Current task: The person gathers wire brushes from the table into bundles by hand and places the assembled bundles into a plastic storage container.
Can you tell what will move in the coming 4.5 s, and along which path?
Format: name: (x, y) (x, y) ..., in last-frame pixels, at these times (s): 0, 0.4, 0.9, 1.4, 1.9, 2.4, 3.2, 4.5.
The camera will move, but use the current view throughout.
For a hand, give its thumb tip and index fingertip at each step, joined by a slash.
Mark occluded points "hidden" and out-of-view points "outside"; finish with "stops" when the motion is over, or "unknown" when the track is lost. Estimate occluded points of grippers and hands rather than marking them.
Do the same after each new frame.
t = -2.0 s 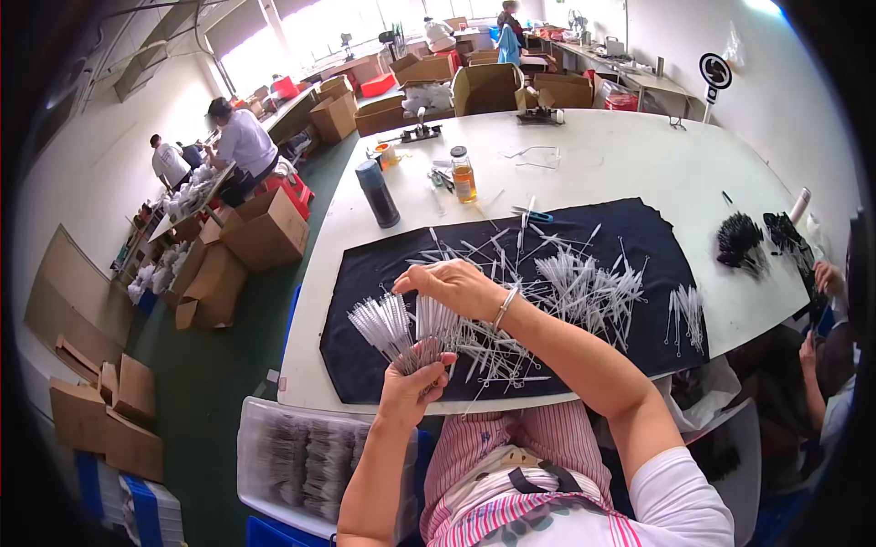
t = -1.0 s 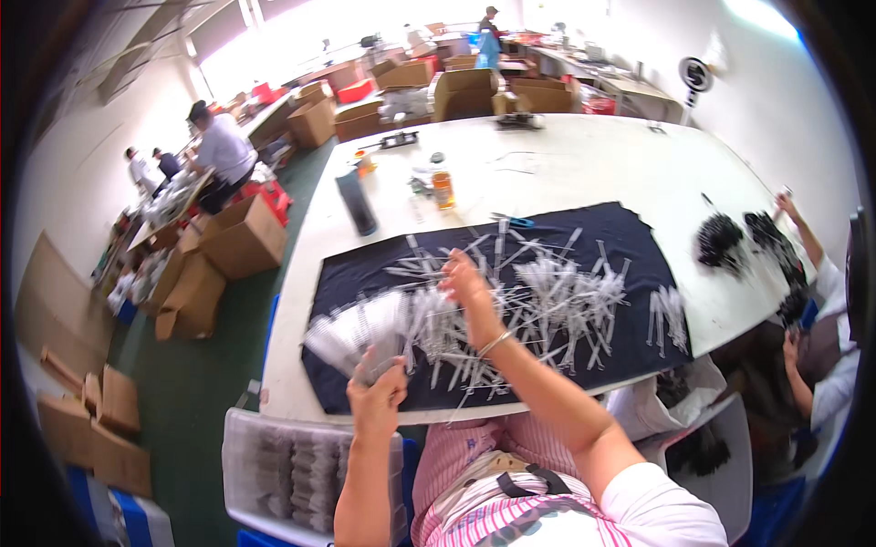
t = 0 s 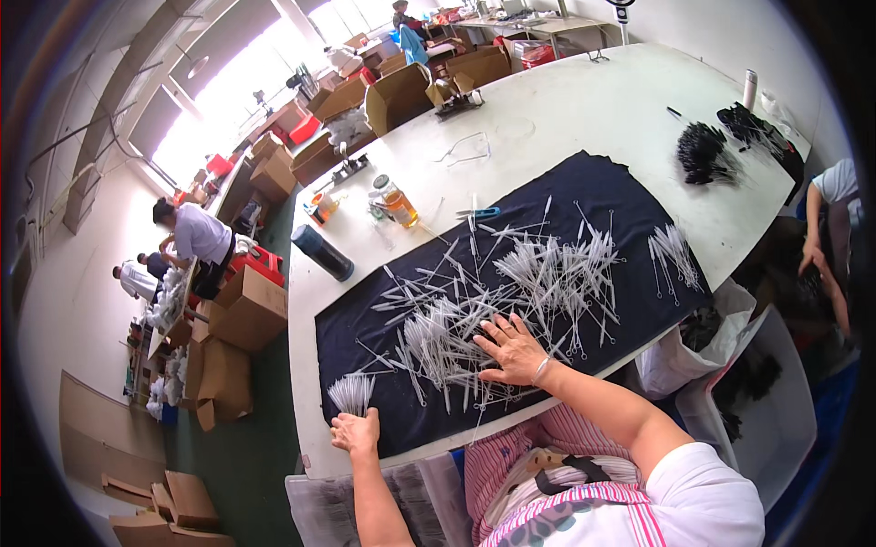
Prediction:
bundle of white wire brushes: (428, 336) (428, 336) (434, 323) (391, 302) (416, 311) (445, 346) (489, 352) (493, 339)
small bunch of white wire brushes: hidden hidden hidden hidden hidden hidden (472, 298) (501, 268)
left hand: (371, 410)/(341, 419) (430, 349)/(404, 365) (448, 337)/(409, 342) (408, 318)/(386, 317) (445, 313)/(424, 303) (477, 342)/(458, 335) (510, 367)/(496, 346) (517, 350)/(497, 341)
right hand: (480, 376)/(477, 335) (481, 374)/(485, 346) (478, 375)/(483, 349) (477, 372)/(481, 345) (474, 333)/(492, 285) (492, 364)/(483, 343) (478, 311)/(484, 312) (505, 272)/(499, 285)

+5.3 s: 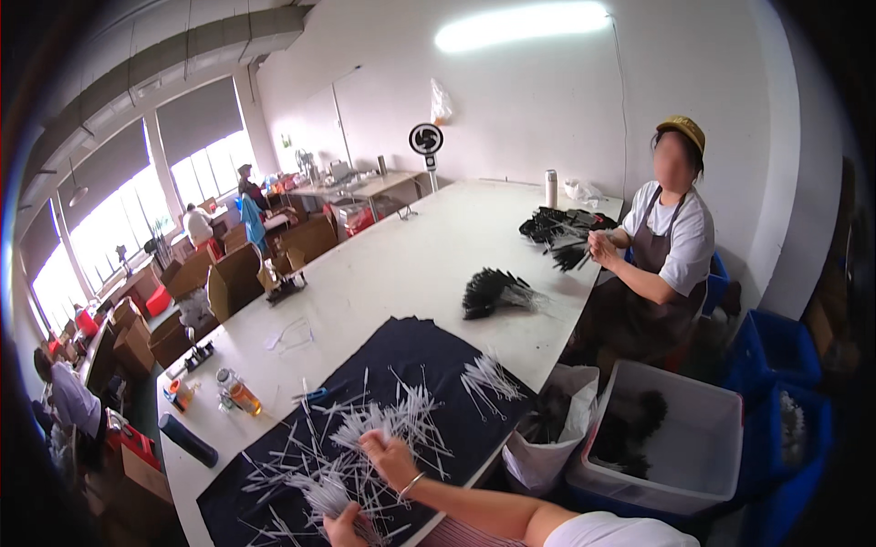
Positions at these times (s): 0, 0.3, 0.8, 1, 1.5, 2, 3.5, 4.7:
bundle of white wire brushes: (333, 501) (327, 511) (343, 510) (323, 524) (320, 532) outside hidden hidden
small bunch of white wire brushes: (370, 433) (480, 393) (481, 364) (460, 400) (460, 400) (460, 400) hidden hidden
left hand: (346, 503)/(345, 502) (329, 508)/(339, 503) (357, 511)/(362, 504) (339, 519)/(340, 509) (344, 526)/(340, 520) outside (359, 544)/(381, 543) outside
right hand: (364, 441)/(364, 444) (485, 423)/(482, 420) (484, 364)/(488, 377) (396, 448)/(396, 454) (338, 521)/(332, 524) (369, 522)/(358, 505) outside/(308, 545) outside

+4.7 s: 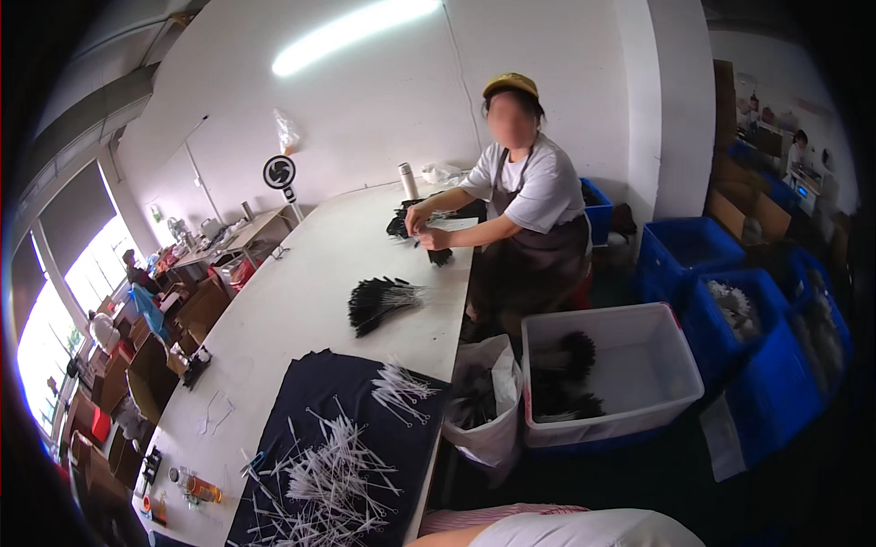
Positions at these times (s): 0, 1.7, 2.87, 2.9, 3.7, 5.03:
bundle of white wire brushes: hidden (298, 540) outside outside outside outside
right hand: outside (283, 489)/(298, 507) outside outside outside (325, 543)/(329, 541)

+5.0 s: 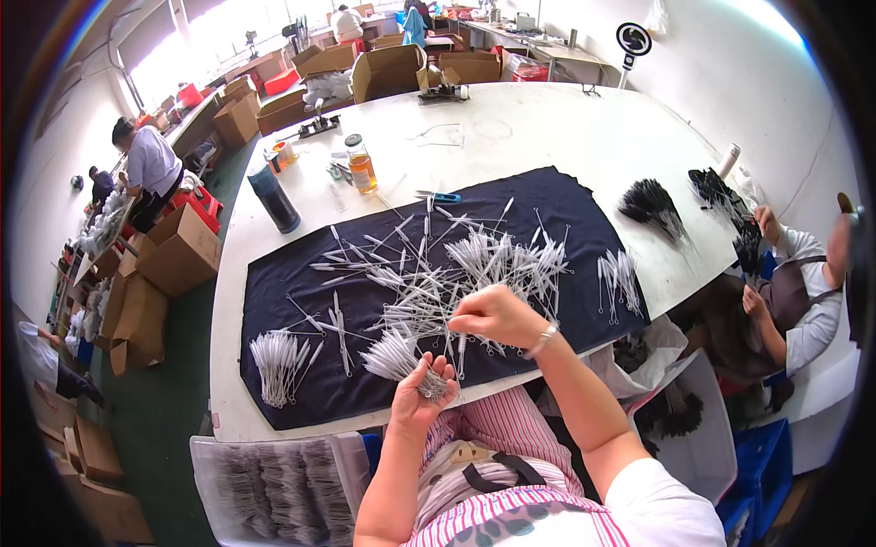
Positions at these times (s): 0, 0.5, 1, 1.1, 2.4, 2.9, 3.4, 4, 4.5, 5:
bundle of white wire brushes: (401, 362) (403, 362) (399, 354) (394, 357) hidden hidden (402, 341) (356, 344) (359, 340) (380, 344)
left hand: (420, 361)/(427, 354) (425, 362)/(432, 354) (437, 364)/(436, 355) (421, 361)/(424, 352) (526, 294)/(541, 297) (473, 378)/(477, 361) (438, 377)/(436, 360) (390, 371)/(384, 357) (389, 370)/(381, 352) (413, 372)/(410, 355)
right hand: (451, 317)/(453, 318) (405, 324)/(407, 311) (468, 293)/(464, 290) (445, 344)/(435, 331) (321, 423)/(314, 403) (382, 347)/(380, 308) (489, 264)/(424, 280) (400, 293)/(382, 296) (383, 302)/(378, 299) (362, 312)/(345, 303)

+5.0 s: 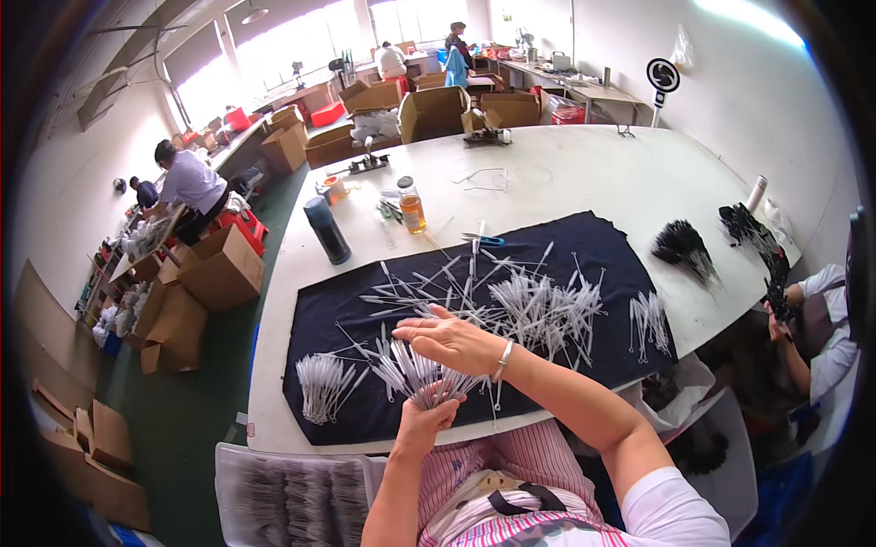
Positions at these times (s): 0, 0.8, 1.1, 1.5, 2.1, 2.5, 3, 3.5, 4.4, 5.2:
bundle of white wire brushes: (426, 375) (450, 368) (442, 370) (455, 374) (461, 383) (470, 383) (481, 379) (464, 379) (477, 392) (460, 385)
single white wire brush: hidden hidden hidden hidden hidden (446, 354) (472, 345) hidden hidden hidden
left hand: (455, 402)/(453, 387) (463, 399)/(456, 383) (470, 401)/(454, 386) (483, 401)/(467, 397) (491, 410)/(472, 407) (494, 412)/(476, 410) (500, 410)/(488, 406) (479, 411)/(477, 400) (494, 423)/(503, 417) (490, 422)/(490, 403)
right hand: (417, 343)/(399, 334) (501, 315)/(501, 290) (476, 366)/(513, 322) (506, 348)/(545, 302) (456, 352)/(449, 345) (456, 342)/(449, 337) (473, 323)/(470, 324) (605, 296)/(603, 294) (474, 375)/(447, 343) (528, 309)/(505, 284)

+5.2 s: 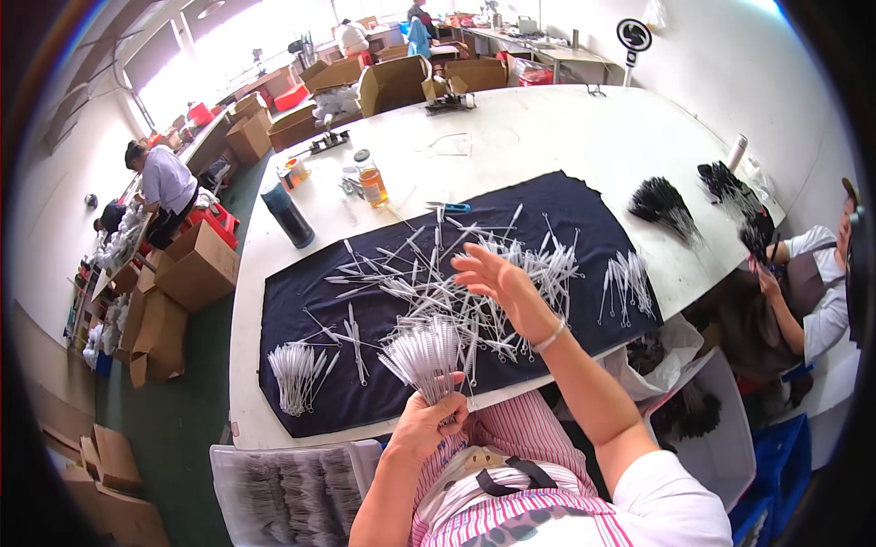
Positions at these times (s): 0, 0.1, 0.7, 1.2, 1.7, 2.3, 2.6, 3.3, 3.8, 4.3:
bundle of white wire brushes: (428, 362) (424, 358) (432, 355) (451, 363) (409, 375) (292, 359) hidden hidden hidden hidden
left hand: (462, 399)/(463, 378) (458, 392)/(456, 374) (467, 389)/(440, 372) (464, 403)/(433, 376) (422, 388)/(390, 374) (311, 373)/(279, 368) (307, 379)/(285, 369) (271, 368)/(250, 366) (270, 347)/(253, 342) (320, 368)/(308, 363)
right hand: (490, 276)/(466, 252) (473, 326)/(457, 295) (439, 366)/(431, 349) (452, 370)/(436, 340) (423, 404)/(420, 367) (436, 389)/(430, 379) (431, 380)/(426, 375) (430, 379)/(424, 377) (427, 389)/(424, 384) (402, 398)/(398, 396)

